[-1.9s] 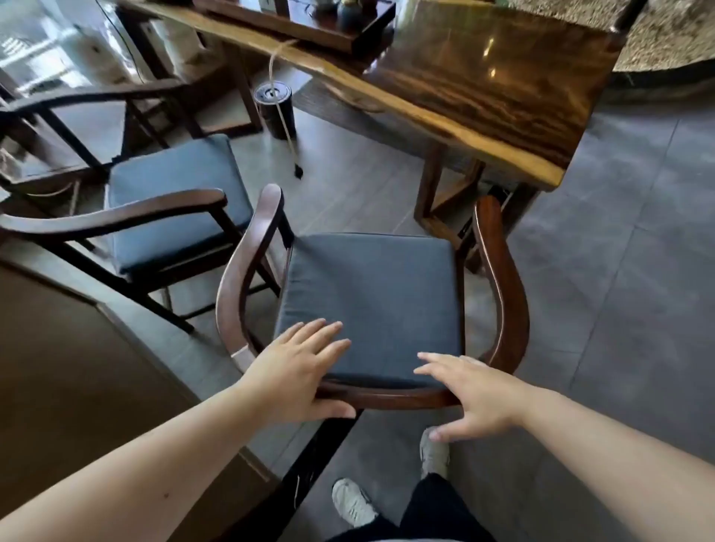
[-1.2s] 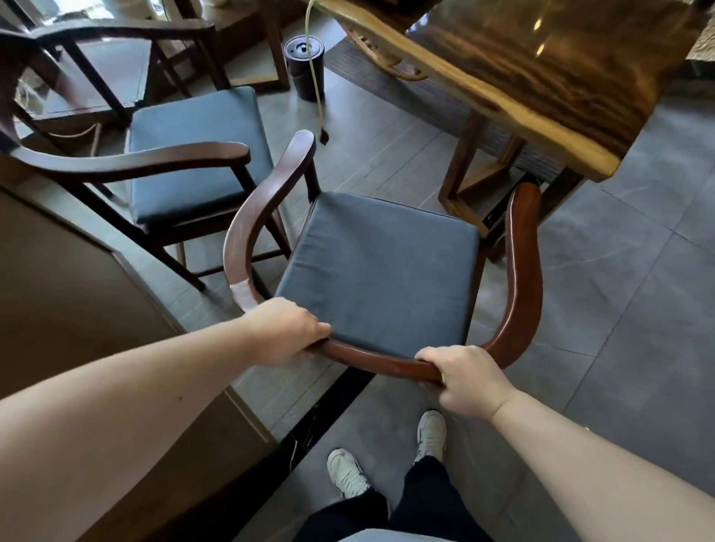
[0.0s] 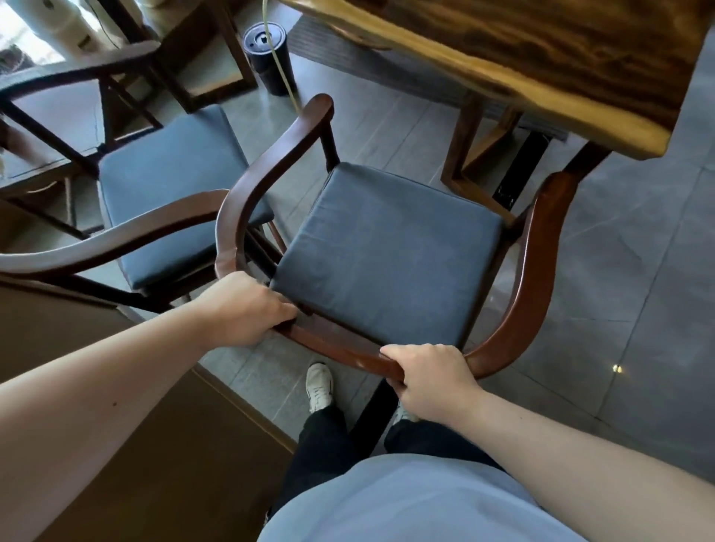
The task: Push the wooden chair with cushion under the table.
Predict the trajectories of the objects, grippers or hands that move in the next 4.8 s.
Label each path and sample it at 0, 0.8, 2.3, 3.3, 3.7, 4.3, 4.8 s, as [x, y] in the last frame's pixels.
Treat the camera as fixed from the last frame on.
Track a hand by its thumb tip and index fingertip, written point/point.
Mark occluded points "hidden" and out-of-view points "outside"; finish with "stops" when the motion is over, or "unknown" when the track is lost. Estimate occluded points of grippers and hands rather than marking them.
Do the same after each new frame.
wooden armchair with blue cushion: [389, 259] [377, 248] [408, 232] [415, 233] [415, 234] [417, 226] [418, 230]
left hand: [279, 323]/[287, 321] [272, 313]/[270, 301] [366, 291]/[347, 280] [372, 287]/[355, 272] [349, 282]/[355, 267] [315, 247]/[316, 230] [328, 251]/[330, 238]
right hand: [394, 380]/[383, 358] [378, 374]/[376, 353] [497, 332]/[491, 325] [501, 331]/[498, 321] [502, 332]/[493, 322] [438, 306]/[427, 289] [452, 315]/[434, 304]

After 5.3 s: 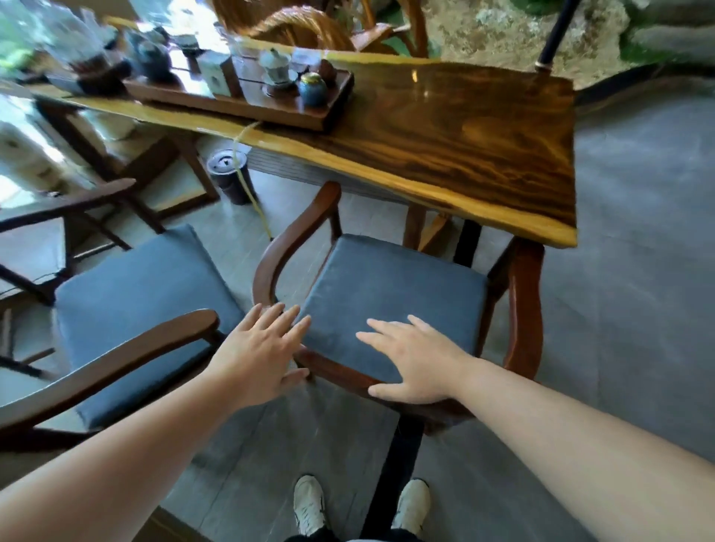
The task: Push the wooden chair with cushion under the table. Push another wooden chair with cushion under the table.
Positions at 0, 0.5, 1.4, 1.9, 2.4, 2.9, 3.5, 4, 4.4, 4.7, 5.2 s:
wooden armchair with blue cushion: [140, 318] [140, 318] [140, 318] [140, 318] [152, 316] [171, 308] [193, 285] [177, 282] [169, 279] [176, 281] [181, 278]
left hand: [302, 377]/[303, 318] [179, 398]/[156, 364] [39, 396]/[17, 357] [23, 410]/[19, 369] [9, 433]/[8, 412] [79, 400]/[75, 388] [91, 359]/[90, 333] outside outside outside outside
right hand: [368, 387]/[358, 327] [250, 365]/[222, 312] [127, 363]/[100, 323] [100, 383]/[74, 351] [98, 391]/[89, 373] [158, 356]/[144, 342] [220, 303]/[213, 292] [75, 355]/[99, 330] [15, 362]/[46, 332] [65, 381]/[76, 367] [87, 374]/[100, 362]

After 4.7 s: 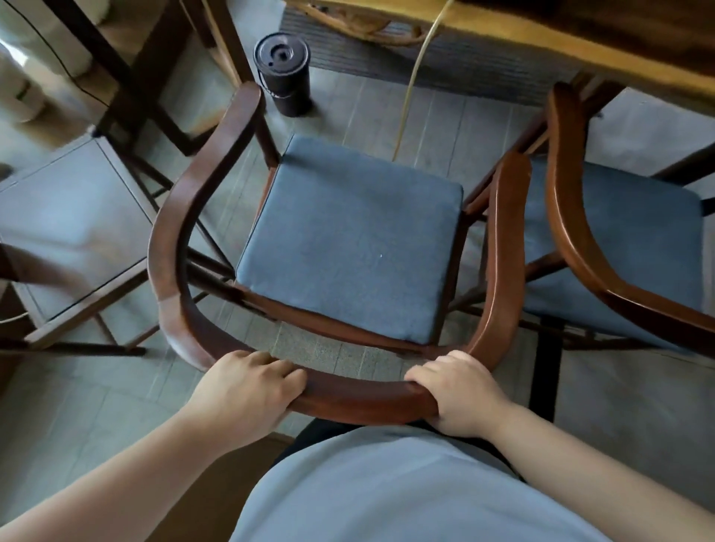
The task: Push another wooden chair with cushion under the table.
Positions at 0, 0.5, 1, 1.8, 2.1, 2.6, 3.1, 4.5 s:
wooden armchair with blue cushion: [350, 241] [355, 237] [363, 230] [355, 206] [362, 196] [365, 193] [364, 179] [370, 178]
left hand: [292, 399]/[284, 389] [310, 393]/[299, 387] [328, 371]/[322, 362] [293, 311]/[286, 303] [324, 312]/[323, 293] [336, 298]/[338, 280] [299, 263]/[307, 242] [341, 245]/[342, 232]
right hand: [425, 413]/[414, 391] [444, 399]/[431, 378] [473, 367]/[459, 356] [429, 338]/[417, 317] [463, 313]/[456, 298] [470, 298]/[466, 288] [441, 280]/[434, 263] [457, 277]/[457, 250]

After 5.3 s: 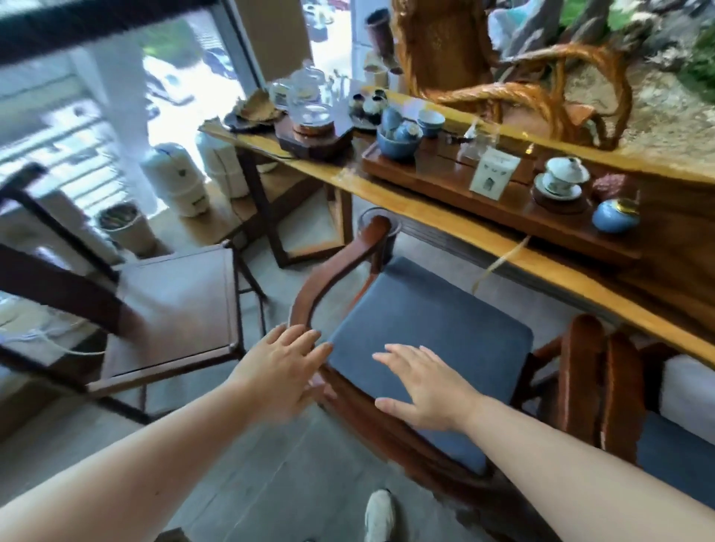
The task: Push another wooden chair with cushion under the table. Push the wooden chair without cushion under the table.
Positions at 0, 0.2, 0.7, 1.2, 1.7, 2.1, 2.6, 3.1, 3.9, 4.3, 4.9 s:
wooden chair without cushion: [168, 313] [168, 313] [168, 313] [168, 313] [168, 313] [172, 303] [182, 318] [193, 317] [230, 315] stops
left hand: [328, 391]/[327, 347] [279, 372]/[271, 330] [114, 365]/[98, 337] [2, 314]/outside outside outside outside outside [72, 343]/[82, 338] [87, 360]/[106, 340] [21, 302]/[71, 281]
right hand: [375, 399]/[376, 350] [325, 365]/[321, 321] [188, 337]/[184, 299] [92, 333]/[91, 297] [12, 313]/[14, 288] outside outside outside [104, 363]/[102, 359] [100, 368]/[119, 362] [60, 343]/[95, 335]

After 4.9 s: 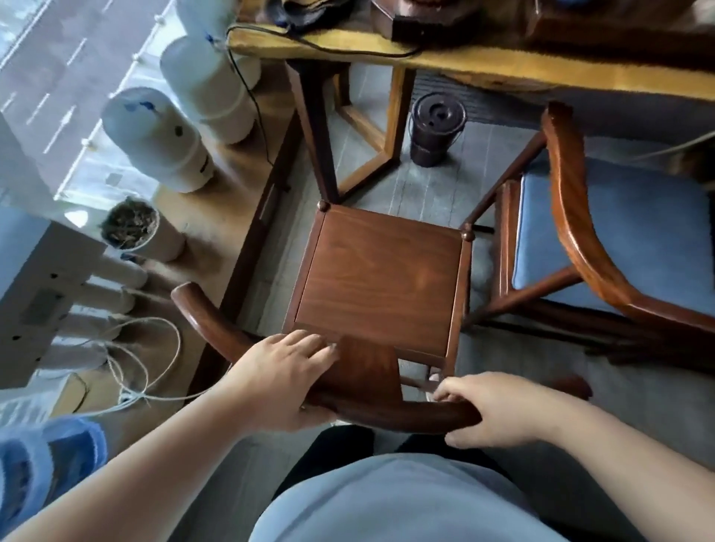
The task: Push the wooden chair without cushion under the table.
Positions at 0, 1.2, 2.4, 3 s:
wooden chair without cushion: [378, 285] [390, 261] [400, 230] [406, 221]
left hand: [336, 415]/[334, 352] [328, 335]/[340, 336] [342, 262]/[347, 263] [356, 253]/[360, 252]
right hand: [444, 438]/[432, 402] [469, 366]/[464, 353] [465, 297]/[456, 284] [484, 281]/[475, 270]

